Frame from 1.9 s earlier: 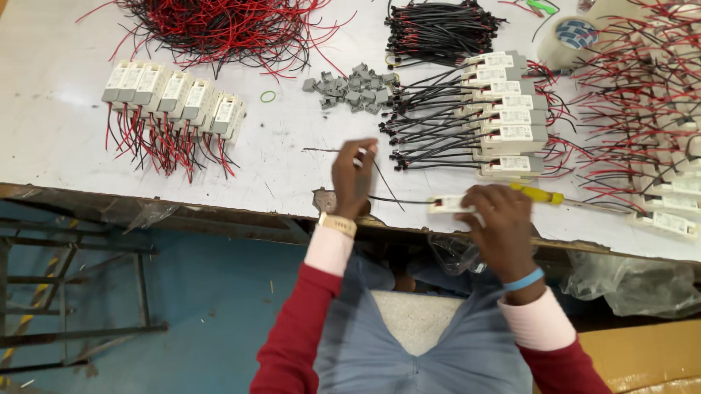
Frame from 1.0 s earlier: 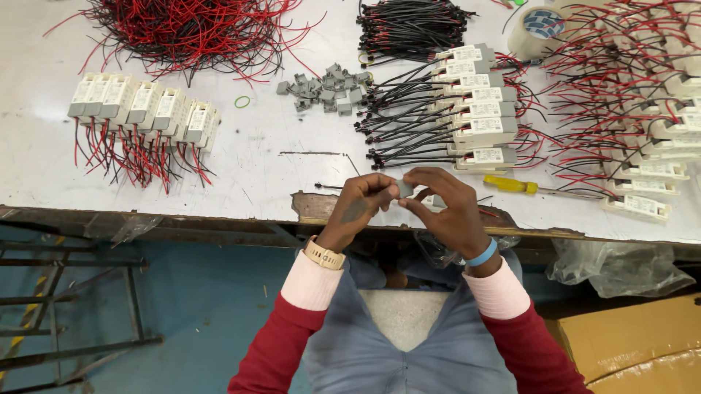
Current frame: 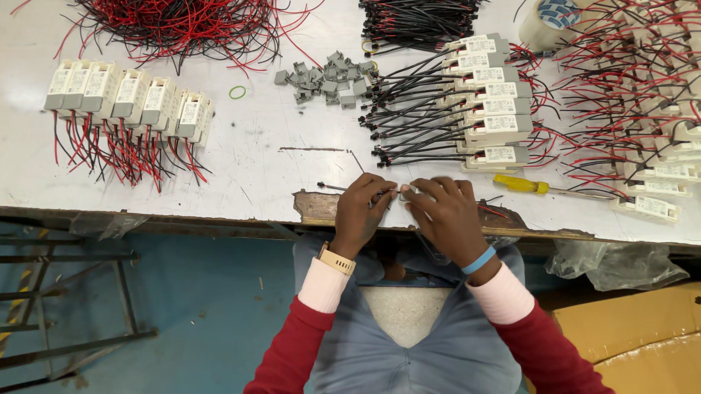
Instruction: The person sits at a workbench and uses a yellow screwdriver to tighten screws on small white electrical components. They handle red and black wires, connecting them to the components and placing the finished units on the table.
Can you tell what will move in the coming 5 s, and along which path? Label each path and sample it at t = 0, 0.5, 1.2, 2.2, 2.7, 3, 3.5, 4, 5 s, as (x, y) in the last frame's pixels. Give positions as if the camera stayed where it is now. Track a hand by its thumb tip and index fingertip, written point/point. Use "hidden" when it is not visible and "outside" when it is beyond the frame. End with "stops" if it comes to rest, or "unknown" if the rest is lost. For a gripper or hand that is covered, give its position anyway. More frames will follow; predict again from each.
white driver module with black lead: (444, 217) (441, 228) (477, 267) (494, 268) (491, 272) (488, 273) (477, 268) (474, 279) (495, 267)
small grey end cap: (401, 195) (448, 233) (469, 279) (487, 279) (484, 283) (475, 286) (465, 282) (468, 293) (490, 280)
left hand: (394, 194)/(393, 185) (444, 245)/(446, 218) (482, 283)/(479, 237) (494, 288)/(497, 241) (512, 296)/(494, 251) (519, 312)/(487, 267) (514, 311)/(481, 258) (517, 304)/(485, 265) (535, 314)/(476, 274)
right hand: (410, 205)/(406, 189) (434, 242)/(453, 235) (481, 275)/(499, 268) (502, 274)/(514, 266) (500, 278)/(515, 255) (492, 281)/(486, 243) (481, 284)/(470, 241) (491, 282)/(485, 263) (489, 279)/(480, 248)

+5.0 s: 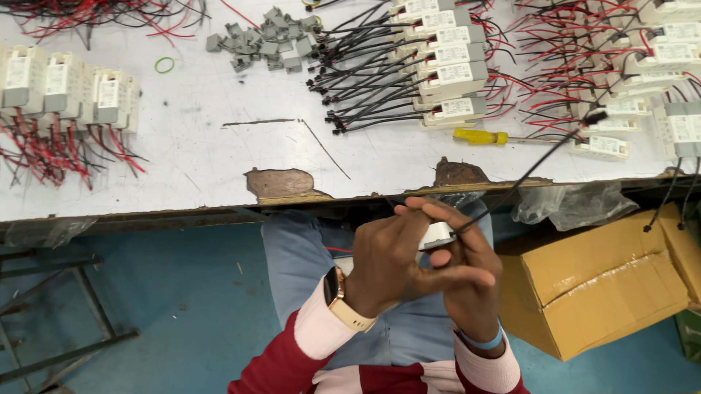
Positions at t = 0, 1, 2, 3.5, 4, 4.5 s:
white driver module with black lead: (436, 234) (466, 214) outside outside hidden hidden
small grey end cap: (439, 243) (446, 204) hidden hidden hidden hidden
white driver module with black lead: (452, 73) (452, 73) (452, 73) (452, 73) (441, 99) (384, 137)
left hand: (483, 273)/(426, 238) (426, 189)/(463, 208) (330, 129)/(328, 138) (343, 128)/(340, 133) (327, 133)/(325, 136) (288, 55)/(289, 39)
right hand: (439, 242)/(428, 211) (461, 239)/(474, 198) outside (569, 97)/(582, 73) (444, 114)/(446, 89) (388, 152)/(377, 130)

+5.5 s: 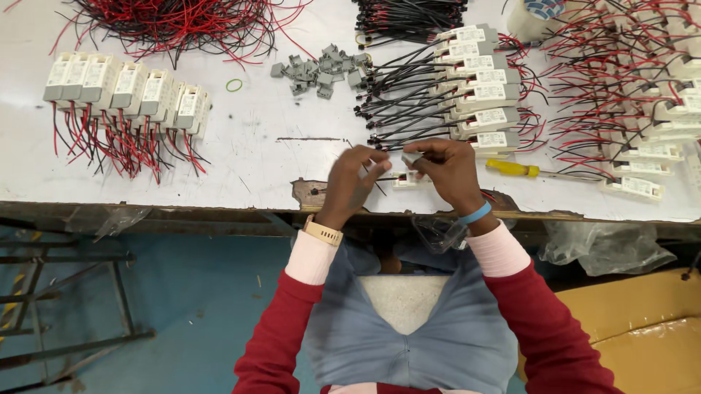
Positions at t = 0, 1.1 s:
small grey end cap: (412, 160) (396, 173)
right hand: (409, 160)/(404, 146) (400, 186)/(399, 166)

